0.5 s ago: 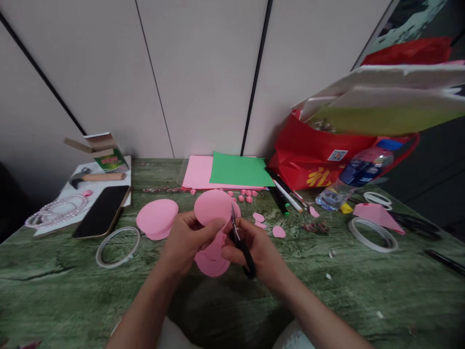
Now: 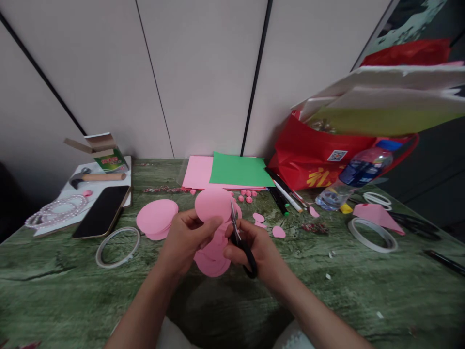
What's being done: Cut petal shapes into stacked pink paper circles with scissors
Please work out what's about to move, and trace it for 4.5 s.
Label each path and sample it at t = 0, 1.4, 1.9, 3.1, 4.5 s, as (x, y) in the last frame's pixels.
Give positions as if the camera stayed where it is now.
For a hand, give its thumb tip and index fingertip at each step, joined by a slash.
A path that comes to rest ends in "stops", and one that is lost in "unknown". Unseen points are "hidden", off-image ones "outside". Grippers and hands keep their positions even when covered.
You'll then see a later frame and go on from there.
right hand: (218, 259)/(229, 239) (217, 257)/(225, 233) (217, 255)/(226, 235) (217, 256)/(225, 240) (221, 249)/(230, 239)

